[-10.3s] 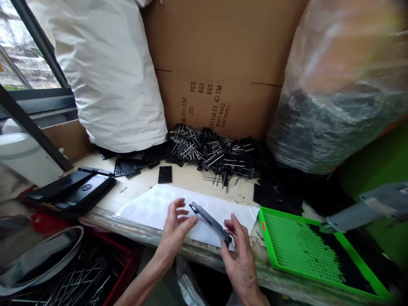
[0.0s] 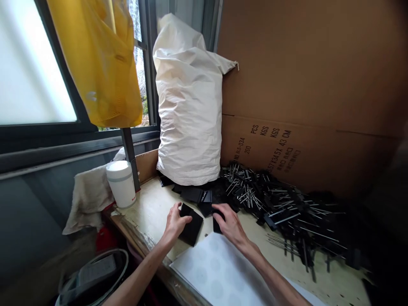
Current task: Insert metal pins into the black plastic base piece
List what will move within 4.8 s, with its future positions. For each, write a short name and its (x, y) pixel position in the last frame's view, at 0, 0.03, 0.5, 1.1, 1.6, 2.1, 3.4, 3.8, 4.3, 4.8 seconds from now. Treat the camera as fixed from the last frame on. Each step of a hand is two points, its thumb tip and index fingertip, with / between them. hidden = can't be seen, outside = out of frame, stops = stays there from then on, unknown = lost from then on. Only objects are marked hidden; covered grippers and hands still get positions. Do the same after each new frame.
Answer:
black grooved plastic base plate: (190, 225) (190, 227) (194, 228) (199, 229) (196, 229) (197, 234) (263, 297) outside outside outside
black end piece with two metal pins: hidden hidden hidden hidden hidden hidden (266, 275) (273, 300) outside outside
left hand: (188, 209)/(182, 203) (188, 212)/(182, 204) (197, 238)/(192, 222) (202, 217)/(204, 217) (197, 214)/(205, 216) (198, 218)/(206, 219) outside/(245, 263) (241, 280)/outside (250, 288)/outside (263, 300)/outside
right hand: (216, 213)/(210, 205) (215, 209)/(210, 200) (216, 216)/(212, 210) (240, 172)/(245, 165) (233, 176)/(237, 174) (234, 182)/(234, 175) (271, 270)/(263, 254) (279, 299)/(262, 272) outside/(280, 291) outside

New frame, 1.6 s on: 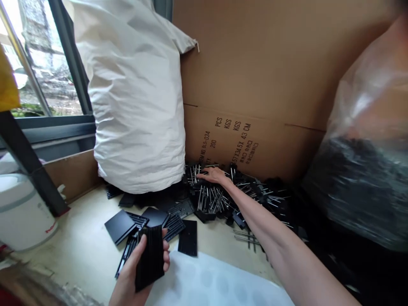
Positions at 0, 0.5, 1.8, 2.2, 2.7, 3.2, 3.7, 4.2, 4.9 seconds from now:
black grooved plastic base plate: (150, 257) (151, 263) outside outside outside outside outside outside outside
black end piece with two metal pins: hidden hidden (232, 294) outside outside outside outside outside outside
left hand: (151, 236)/(164, 231) (151, 241)/(166, 236) outside/(208, 296) outside outside outside outside outside outside
right hand: (200, 174)/(203, 171) (199, 182)/(200, 174) (236, 289)/(229, 265) outside/(228, 299) outside outside outside outside outside

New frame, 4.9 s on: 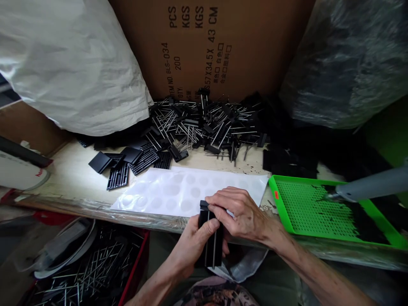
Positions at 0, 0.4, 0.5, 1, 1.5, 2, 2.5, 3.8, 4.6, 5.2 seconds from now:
black grooved plastic base plate: (210, 241) (210, 244) (209, 242) (204, 237) (202, 231) (200, 216) (196, 238) (199, 216) (207, 227) (209, 232)
black end piece with two metal pins: (208, 212) (209, 212) (208, 211) (206, 210) (202, 204) (195, 191) (203, 230) (200, 242) (206, 256) (208, 263)
black end piece with two metal pins: hidden hidden hidden hidden hidden hidden hidden (244, 164) (221, 195) (218, 203)
left hand: (220, 217)/(226, 236) (222, 224)/(230, 242) (220, 221)/(228, 239) (215, 214)/(221, 225) (214, 213)/(220, 217) (207, 197)/(209, 193) (187, 220)/(203, 212) (203, 196)/(214, 201) (195, 192)/(226, 211) (201, 201)/(223, 215)
right hand: (211, 207)/(205, 208) (212, 207)/(205, 207) (211, 205)/(204, 206) (203, 218)/(199, 199) (206, 206)/(203, 189) (201, 221)/(200, 208) (222, 227)/(209, 226) (248, 158)/(243, 149) (223, 190)/(214, 179) (224, 196)/(210, 187)

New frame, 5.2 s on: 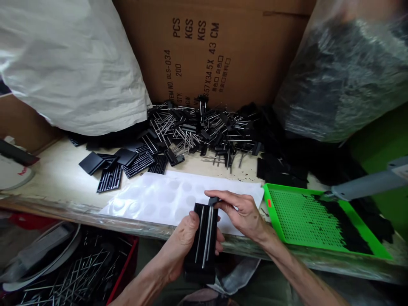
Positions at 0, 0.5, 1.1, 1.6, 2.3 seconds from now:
black grooved plastic base plate: (202, 240) (205, 247) (201, 250) (200, 248) (199, 243)
black end piece with two metal pins: (200, 273) (204, 284) (197, 284) (197, 285) (197, 280)
black end piece with two metal pins: (212, 210) (208, 214) (205, 215) (203, 213) (201, 209)
left hand: (196, 208)/(217, 222) (214, 221)/(223, 241) (205, 218)/(220, 244) (202, 219)/(217, 239) (209, 223)/(217, 234)
right hand: (219, 202)/(206, 193) (215, 208)/(200, 197) (209, 229)/(195, 198) (204, 224)/(191, 202) (208, 205)/(196, 192)

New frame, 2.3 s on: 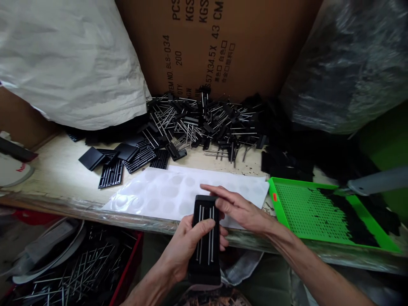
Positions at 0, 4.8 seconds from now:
right hand: (213, 200)/(201, 187) (250, 199)/(236, 183)

